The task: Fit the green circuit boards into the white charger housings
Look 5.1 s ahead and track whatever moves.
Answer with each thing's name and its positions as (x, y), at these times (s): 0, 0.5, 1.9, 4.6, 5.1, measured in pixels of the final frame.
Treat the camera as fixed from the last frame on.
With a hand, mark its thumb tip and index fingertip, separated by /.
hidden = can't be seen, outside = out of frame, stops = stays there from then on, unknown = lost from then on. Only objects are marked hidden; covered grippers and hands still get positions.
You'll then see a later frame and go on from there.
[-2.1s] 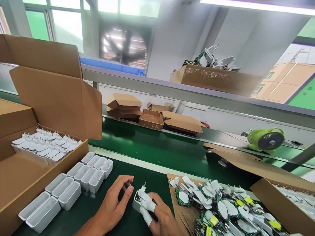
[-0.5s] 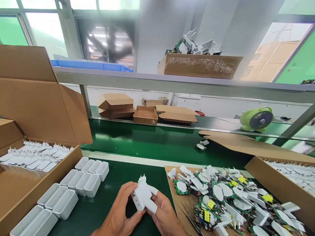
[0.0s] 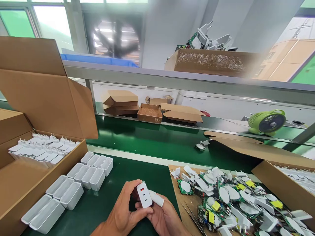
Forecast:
white charger with plug cap: (144, 195) (140, 191) (139, 192) (165, 174) (165, 174)
green circuit board with plug: (202, 146) (202, 146) (202, 146) (172, 146) outside
left hand: (146, 205)/(139, 181) (140, 202)/(144, 181) (141, 202)/(141, 193) (156, 134)/(154, 142) (148, 211)/(145, 197)
right hand: (150, 192)/(141, 190) (146, 206)/(142, 197) (157, 210)/(143, 198) unknown

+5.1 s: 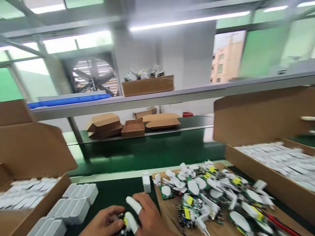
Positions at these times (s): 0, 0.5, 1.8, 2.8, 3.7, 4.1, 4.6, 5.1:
white charger housing: (80, 210) (79, 206) (114, 209) (114, 212) (115, 212) stops
green circuit board with plug: (125, 223) (116, 225) (112, 197) (114, 199) stops
left hand: (122, 221)/(126, 211) (80, 211)/(80, 211) (110, 220)/(112, 189) (112, 221)/(114, 191) (113, 222)/(114, 191) stops
right hand: (130, 216)/(125, 200) (139, 229)/(125, 217) (133, 213)/(120, 194) (133, 218)/(118, 199) (133, 218)/(119, 195) (134, 217)/(118, 196) (134, 218)/(119, 196) (134, 220)/(118, 199)

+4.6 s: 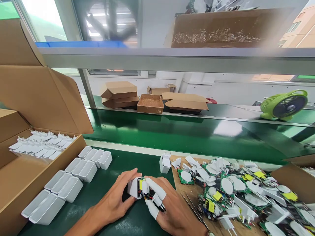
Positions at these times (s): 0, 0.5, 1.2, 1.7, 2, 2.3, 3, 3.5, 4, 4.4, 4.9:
white charger housing: (133, 187) (136, 189) (142, 190) (142, 191) (143, 192) (142, 195) (144, 185) (143, 188) stops
green circuit board with plug: (143, 187) (142, 188) (145, 189) (143, 187) (145, 188) (145, 189) (147, 180) (145, 183) (150, 180) (154, 178) (145, 182)
left hand: (132, 194)/(136, 170) (134, 196)/(137, 170) (139, 197)/(139, 171) (139, 180)/(132, 187) (143, 179)/(135, 184) (138, 175)/(139, 183) (128, 177)/(136, 175) (140, 192)/(141, 181) (143, 199)/(138, 174) (141, 194)/(140, 172) (142, 195)/(142, 173)
right hand: (156, 201)/(143, 179) (155, 203)/(142, 181) (151, 197)/(142, 183) (159, 205)/(148, 199) (160, 206)/(149, 200) (157, 204)/(146, 197) (159, 200)/(143, 191) (150, 195)/(141, 185) (151, 184)/(139, 186) (147, 188)/(144, 178) (150, 197)/(151, 192)

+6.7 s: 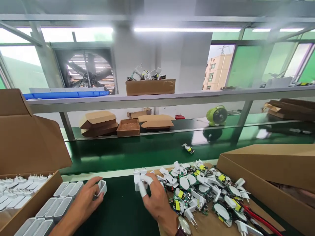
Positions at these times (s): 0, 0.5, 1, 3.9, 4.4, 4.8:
white charger housing: (100, 189) (107, 199) (114, 209) (112, 204) (110, 202) (114, 201)
green circuit board with plug: hidden hidden (157, 194) hidden (136, 223) (121, 215)
green circuit board with yellow transformer: (189, 149) (189, 149) (189, 149) (176, 152) hidden hidden
right hand: (145, 185)/(139, 179) (160, 196)/(155, 188) (155, 195)/(160, 192) (176, 156)/(177, 152) (161, 199)/(155, 185) (127, 212)/(125, 217)

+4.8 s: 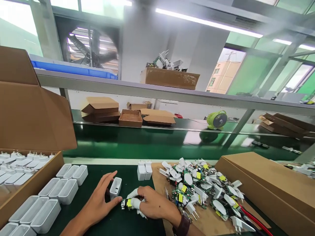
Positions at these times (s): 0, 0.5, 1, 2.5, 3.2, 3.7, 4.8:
white charger housing: (116, 188) (115, 190) (110, 192) (116, 196) (117, 196) (118, 197) (127, 195)
green circuit board with plug: (129, 204) (130, 193) (133, 182) (130, 190) (129, 189) stops
left hand: (116, 193)/(117, 172) (117, 198)/(118, 172) (118, 192)/(114, 173) (117, 198)/(125, 181) (118, 197)/(126, 180) (121, 197)/(126, 181) (125, 187)/(129, 173)
right hand: (134, 202)/(131, 205) (141, 203)/(133, 191) (142, 193)/(139, 173) (139, 204)/(133, 197) (138, 198)/(132, 193) (139, 200)/(130, 191) (139, 203)/(128, 199)

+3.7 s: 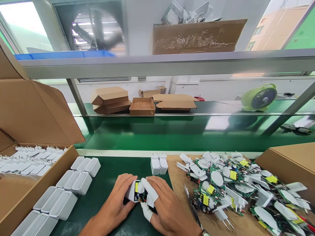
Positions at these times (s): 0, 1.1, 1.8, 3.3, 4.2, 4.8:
white charger housing: (132, 191) (138, 191) (135, 192) (140, 191) (140, 191) (142, 189)
green circuit board with plug: (140, 191) (141, 187) (137, 187) hidden (142, 186) (141, 183)
left hand: (133, 195)/(138, 179) (135, 188)/(140, 171) (119, 177)/(124, 165) (140, 202)/(132, 176) (135, 201)/(141, 185) (140, 199)/(139, 190)
right hand: (153, 202)/(142, 191) (154, 203)/(141, 198) (147, 199)/(132, 193) (144, 187)/(139, 189) (144, 197)/(140, 188) (147, 202)/(137, 192)

